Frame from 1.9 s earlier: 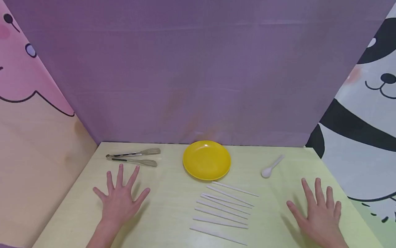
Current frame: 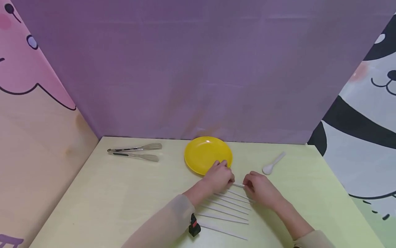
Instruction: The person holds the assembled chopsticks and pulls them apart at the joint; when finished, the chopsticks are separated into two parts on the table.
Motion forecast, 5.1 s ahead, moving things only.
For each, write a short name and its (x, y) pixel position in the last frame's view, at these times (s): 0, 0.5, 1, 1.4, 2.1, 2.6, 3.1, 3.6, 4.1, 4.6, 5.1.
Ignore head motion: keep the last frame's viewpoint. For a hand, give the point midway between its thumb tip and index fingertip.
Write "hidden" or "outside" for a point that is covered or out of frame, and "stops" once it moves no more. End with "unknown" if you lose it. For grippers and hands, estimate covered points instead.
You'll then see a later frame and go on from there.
white chopstick thick half: (228, 183) (222, 182) (203, 191) (174, 189) (171, 183) stops
white chopstick thin half: (247, 187) (245, 186) (253, 183) (284, 179) (283, 191) (281, 197) stops
white chopstick thick half: (228, 191) (228, 191) (228, 191) (228, 191) (228, 191) (228, 191) (228, 191) (228, 191) (221, 187) (210, 182) (205, 183)
white chopstick thin half: (243, 197) (243, 197) (243, 197) (243, 197) (243, 197) (243, 197) (243, 197) (243, 197) (241, 195) (237, 185) (231, 186)
left hand: (238, 179) (232, 183) (209, 189) (187, 187) (186, 182) (187, 185) (197, 179) (223, 179) (227, 183) (223, 181) (219, 186)
right hand: (251, 183) (245, 187) (264, 185) (281, 182) (279, 189) (277, 193) (274, 188) (255, 185) (242, 191) (236, 184) (232, 187)

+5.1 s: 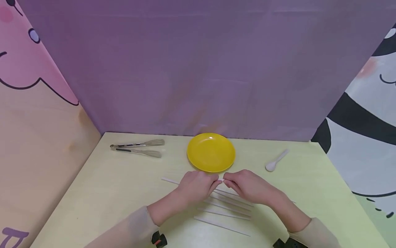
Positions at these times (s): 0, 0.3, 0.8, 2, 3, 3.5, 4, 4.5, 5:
white chopstick thick half: (213, 180) (215, 183) (217, 188) (220, 184) (172, 162) (166, 179) (172, 187) stops
white chopstick thin half: (235, 183) (236, 185) (240, 190) (242, 187) (290, 170) (289, 185) (286, 195) (283, 199) (289, 202)
left hand: (222, 183) (222, 184) (224, 187) (225, 186) (182, 167) (175, 179) (181, 186) (182, 187) (184, 182)
right hand: (235, 184) (237, 186) (240, 190) (241, 189) (280, 169) (285, 182) (281, 191) (280, 196) (279, 194)

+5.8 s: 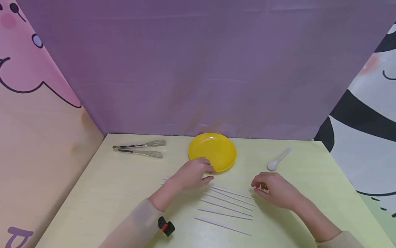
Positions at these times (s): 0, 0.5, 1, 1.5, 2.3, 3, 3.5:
white chopstick thick half: (219, 189) (219, 189) (223, 190) (223, 183) (219, 179) (222, 188) (225, 191)
white chopstick thin half: (244, 196) (244, 196) (243, 197) (246, 188) (242, 183) (245, 190) (248, 193)
left hand: (221, 175) (233, 183) (232, 187) (235, 184) (230, 178) (231, 186) (234, 191)
right hand: (259, 186) (250, 189) (246, 193) (246, 184) (242, 183) (247, 190) (249, 194)

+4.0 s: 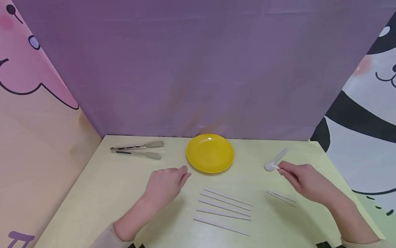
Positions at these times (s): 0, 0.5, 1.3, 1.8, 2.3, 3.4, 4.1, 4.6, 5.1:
white chopstick thin half: hidden (287, 186) (278, 200) (277, 200) hidden (282, 203) stops
white chopstick thick half: (217, 194) (217, 194) (217, 194) (217, 194) (217, 194) (218, 192) (219, 185) (216, 186) (222, 187)
white chopstick thin half: (241, 202) (241, 202) (241, 202) (241, 202) (241, 202) (241, 195) (241, 188) (239, 188) (244, 188)

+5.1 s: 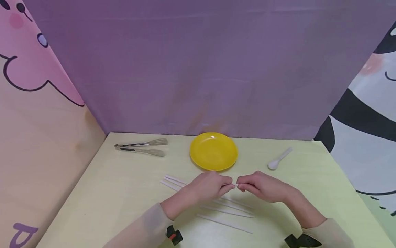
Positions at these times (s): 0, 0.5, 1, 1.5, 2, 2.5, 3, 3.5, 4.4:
white chopstick thick half: (225, 185) (226, 181) (210, 171) (166, 181) (168, 195) (169, 191) (167, 190) stops
white chopstick thin half: (247, 186) (249, 183) (264, 166) (304, 173) (288, 201) (280, 201) (287, 203) (294, 206) hidden
white chopstick thick half: (218, 196) (218, 196) (218, 196) (218, 196) (218, 196) (218, 196) (218, 196) (218, 196) (217, 183)
white chopstick thin half: (240, 204) (240, 204) (240, 204) (240, 204) (240, 204) (240, 204) (240, 204) (240, 204) (239, 186)
left hand: (233, 185) (234, 182) (213, 176) (179, 181) (179, 193) (181, 189) (198, 186) (222, 191) (227, 185)
right hand: (247, 186) (251, 183) (272, 167) (299, 172) (284, 198) (279, 198) (269, 194) (242, 196) (238, 187)

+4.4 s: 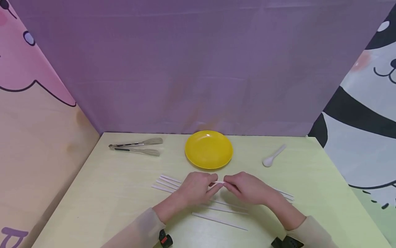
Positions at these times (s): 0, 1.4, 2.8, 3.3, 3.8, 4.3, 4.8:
white chopstick thick half: (212, 183) (212, 192) (214, 184) (190, 186) (169, 188) (165, 200) (167, 194)
white chopstick thin half: (235, 185) (234, 195) (235, 185) (243, 180) (284, 185) (288, 199) (279, 203)
left hand: (223, 183) (217, 191) (218, 186) unknown
right hand: (234, 186) (235, 194) (237, 188) (249, 183) (281, 182) (283, 194) (278, 199)

